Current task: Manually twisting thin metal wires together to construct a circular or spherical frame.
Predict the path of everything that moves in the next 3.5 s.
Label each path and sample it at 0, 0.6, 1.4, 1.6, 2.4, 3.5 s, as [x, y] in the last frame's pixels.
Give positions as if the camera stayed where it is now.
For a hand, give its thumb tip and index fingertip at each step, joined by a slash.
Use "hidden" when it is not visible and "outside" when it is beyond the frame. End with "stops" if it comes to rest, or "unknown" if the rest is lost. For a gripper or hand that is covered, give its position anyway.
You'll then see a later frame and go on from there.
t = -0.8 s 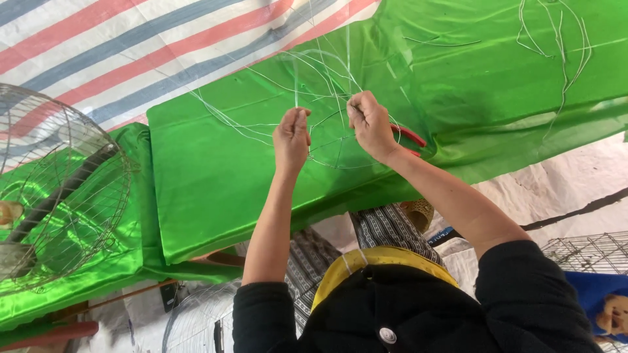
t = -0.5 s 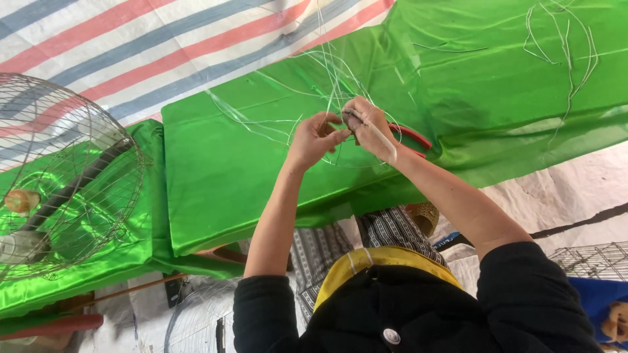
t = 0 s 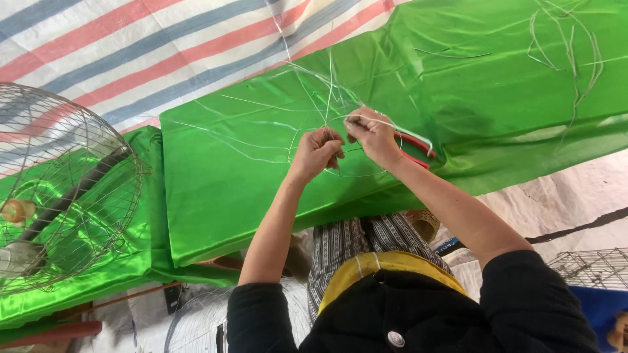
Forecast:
thin silver wire frame with loose strands: [324, 120] [324, 121] [323, 110] [322, 109] [323, 106] [324, 116]
left hand: [340, 144]/[343, 142] [342, 137]/[346, 129] [326, 118]/[334, 104] [325, 116]/[333, 101] [330, 115]/[336, 98] [342, 151]/[343, 118]
right hand: [347, 123]/[347, 123] [345, 124]/[339, 119] [367, 161]/[371, 138] [357, 161]/[381, 128] [363, 151]/[378, 141] [363, 158]/[375, 165]

